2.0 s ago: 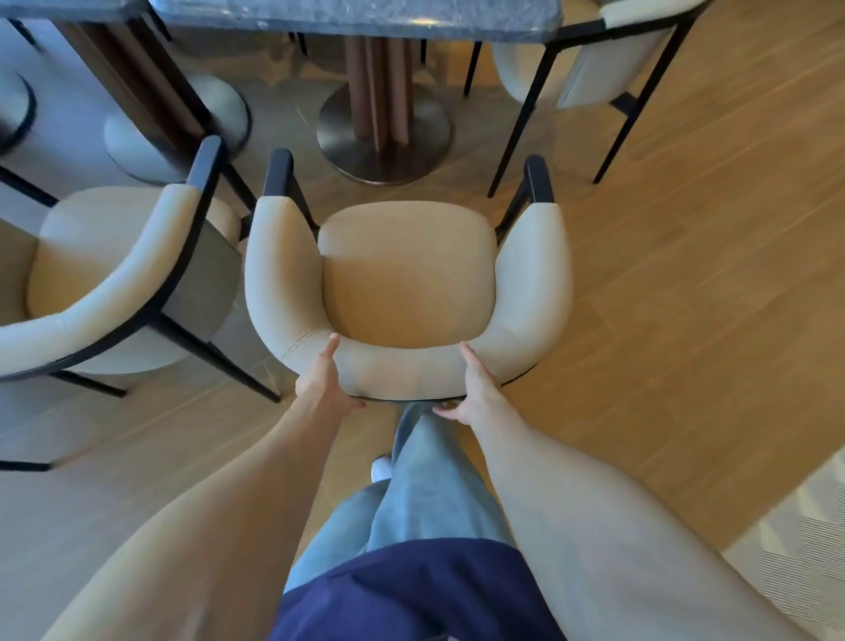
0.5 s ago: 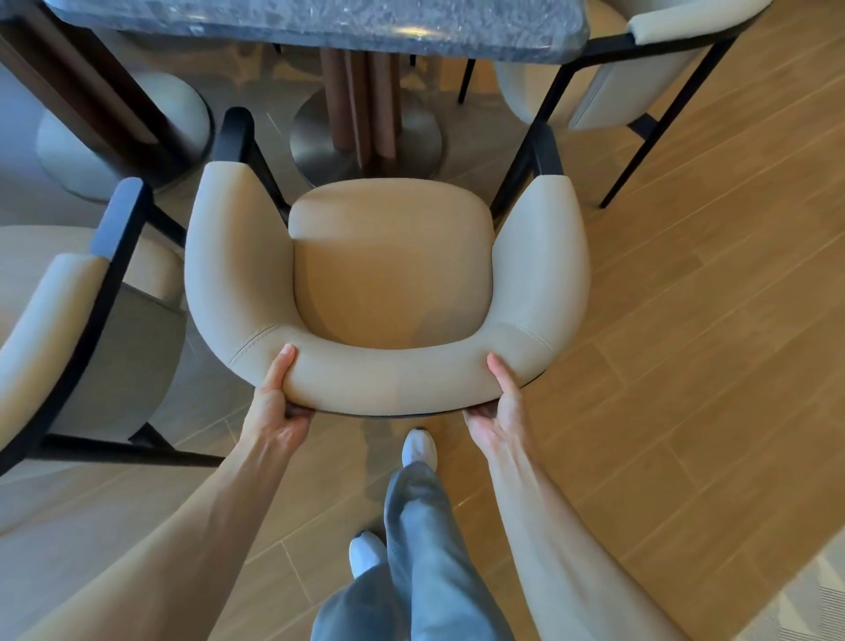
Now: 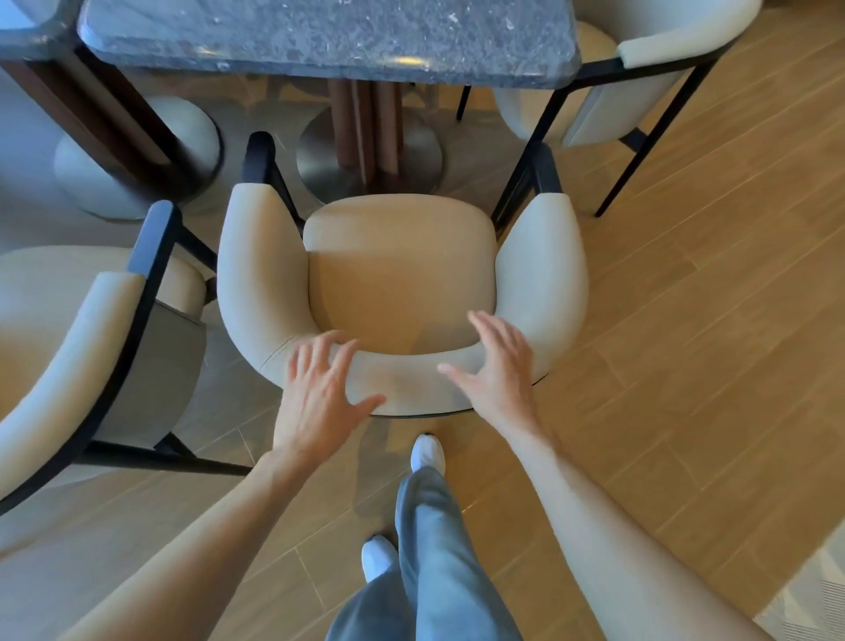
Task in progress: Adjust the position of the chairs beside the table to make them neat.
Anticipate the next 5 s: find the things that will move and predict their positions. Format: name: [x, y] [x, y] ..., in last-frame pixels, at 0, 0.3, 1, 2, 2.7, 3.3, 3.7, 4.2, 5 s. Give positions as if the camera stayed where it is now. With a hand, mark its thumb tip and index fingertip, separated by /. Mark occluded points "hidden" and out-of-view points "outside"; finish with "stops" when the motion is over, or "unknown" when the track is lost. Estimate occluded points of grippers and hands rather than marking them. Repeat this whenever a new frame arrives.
left hand: [384, 396]/[355, 333] [367, 413]/[378, 354] [369, 418]/[386, 356] [372, 404]/[394, 347] [363, 412]/[385, 347] [357, 422]/[376, 353] [400, 415]/[394, 347] [257, 292]/[273, 254] unknown
right hand: [438, 367]/[474, 308] [428, 417]/[408, 349] [432, 419]/[409, 357] [437, 407]/[410, 344] [428, 410]/[407, 350] [412, 418]/[396, 352] [397, 418]/[408, 350] [412, 290]/[420, 253] unknown

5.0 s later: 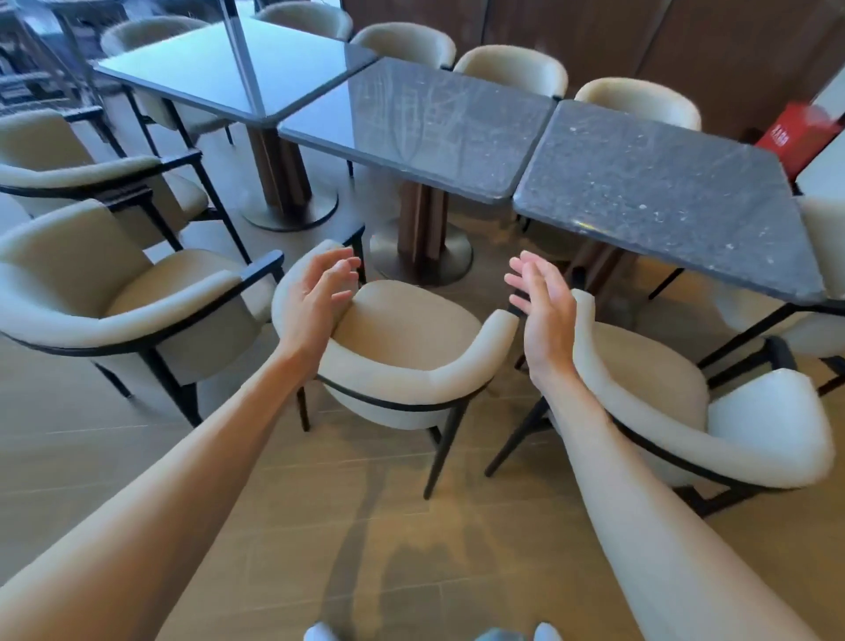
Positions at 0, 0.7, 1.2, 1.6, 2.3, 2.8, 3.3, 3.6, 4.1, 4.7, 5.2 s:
cream armchair with black frame: [396, 346] [396, 346] [398, 345] [404, 336] [419, 309] [419, 302] [418, 301] [415, 301] [416, 310] stops
left hand: [347, 264]/[357, 256] [339, 276]/[341, 270] [302, 380]/[343, 340] [319, 356]/[354, 330] [344, 333]/[380, 305] [347, 328]/[382, 298] [351, 329]/[380, 303] [374, 301]/[382, 306] [361, 227]/[375, 237] [112, 84]/[153, 85] outside
right hand: [528, 265]/[517, 254] [388, 299]/[402, 301] [349, 413]/[377, 357] [377, 390]/[386, 347] [403, 359]/[411, 319] [399, 352]/[410, 312] [386, 344]/[409, 314] [389, 306]/[404, 317] [401, 253]/[408, 256] [251, 100]/[259, 95] outside

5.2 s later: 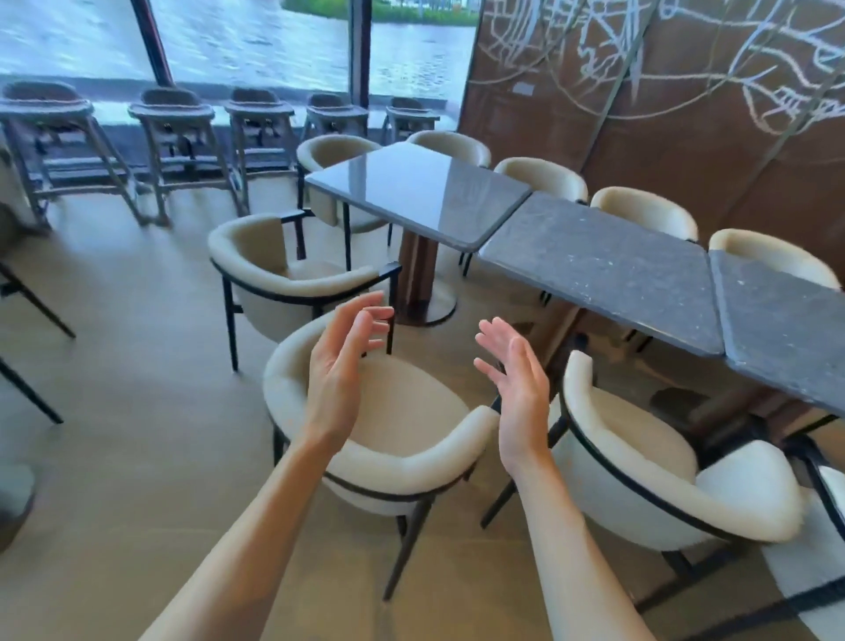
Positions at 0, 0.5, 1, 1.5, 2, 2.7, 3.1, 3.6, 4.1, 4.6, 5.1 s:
cream armchair with black frame: [383, 423] [383, 423] [383, 423] [381, 418] [394, 405] [427, 367] [437, 355] [440, 346] [449, 338] stops
left hand: [368, 314]/[385, 297] [237, 305]/[260, 296] [295, 394]/[308, 376] [272, 448]/[320, 412] [305, 422]/[340, 401] [359, 371]/[385, 357] [376, 357]/[404, 343] [379, 347]/[406, 334] [393, 341]/[417, 328] [393, 341]/[416, 330] [399, 349]/[419, 334]
right hand: [514, 338]/[489, 318] [370, 307]/[363, 296] [326, 404]/[350, 398] [318, 487]/[350, 437] [354, 462]/[373, 420] [404, 404]/[418, 374] [417, 388]/[431, 359] [420, 378]/[432, 350] [431, 371]/[443, 344] [431, 372]/[442, 345] [437, 377]/[450, 348]

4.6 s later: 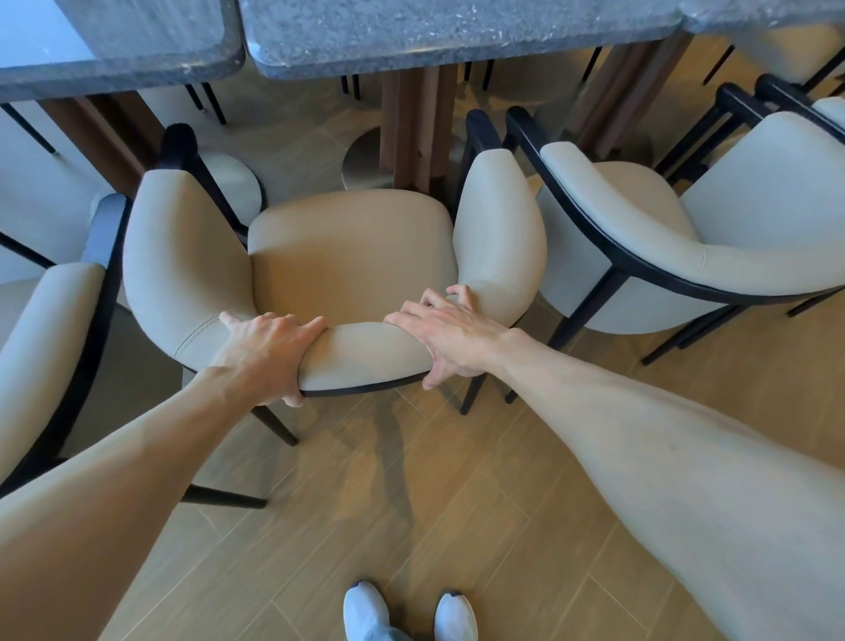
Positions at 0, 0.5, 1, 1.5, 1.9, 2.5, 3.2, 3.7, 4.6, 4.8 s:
cream armchair with black frame: [346, 271] [353, 274] [349, 273] [349, 274] [368, 282] stops
cream armchair with black frame: [53, 370] [53, 370] [53, 370] [53, 370] [53, 370] [53, 370] [53, 370] [53, 370] [89, 397] [87, 377]
left hand: [305, 405]/[319, 337] [334, 412]/[337, 343] [313, 403]/[326, 329] [346, 329]/[343, 328] [228, 242]/[287, 258] unknown
right hand: [423, 388]/[389, 321] [443, 391]/[410, 317] [420, 383]/[396, 313] [386, 321]/[402, 315] [437, 219]/[408, 238] unknown

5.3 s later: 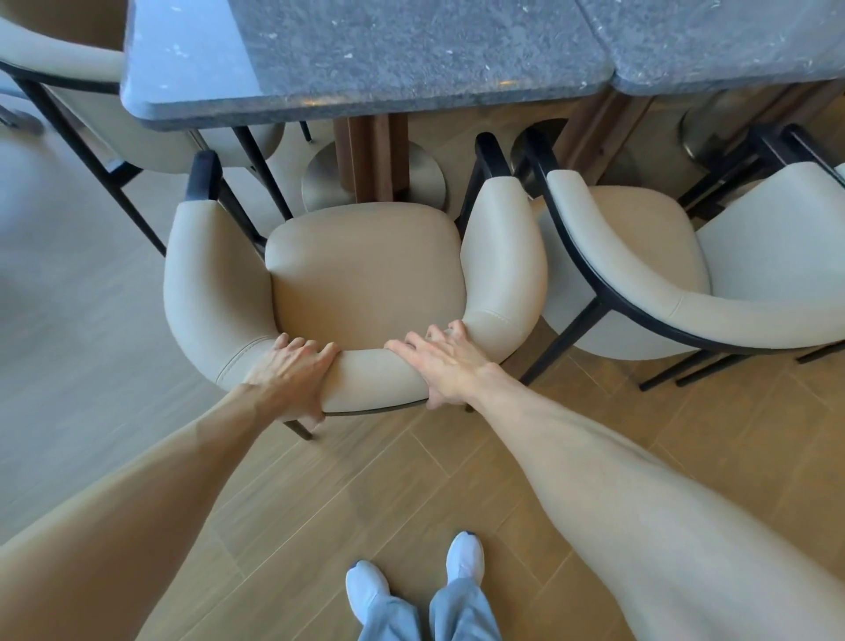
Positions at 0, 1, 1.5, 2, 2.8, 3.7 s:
left hand: [324, 418]/[336, 353] [352, 430]/[341, 353] [362, 422]/[342, 357] [363, 421]/[343, 355] [347, 423]/[344, 355] [343, 422]/[340, 353]
right hand: [435, 395]/[396, 345] [388, 416]/[386, 348] [387, 371]/[407, 356] [394, 363]/[410, 355] [421, 409]/[389, 344] [409, 410]/[382, 344]

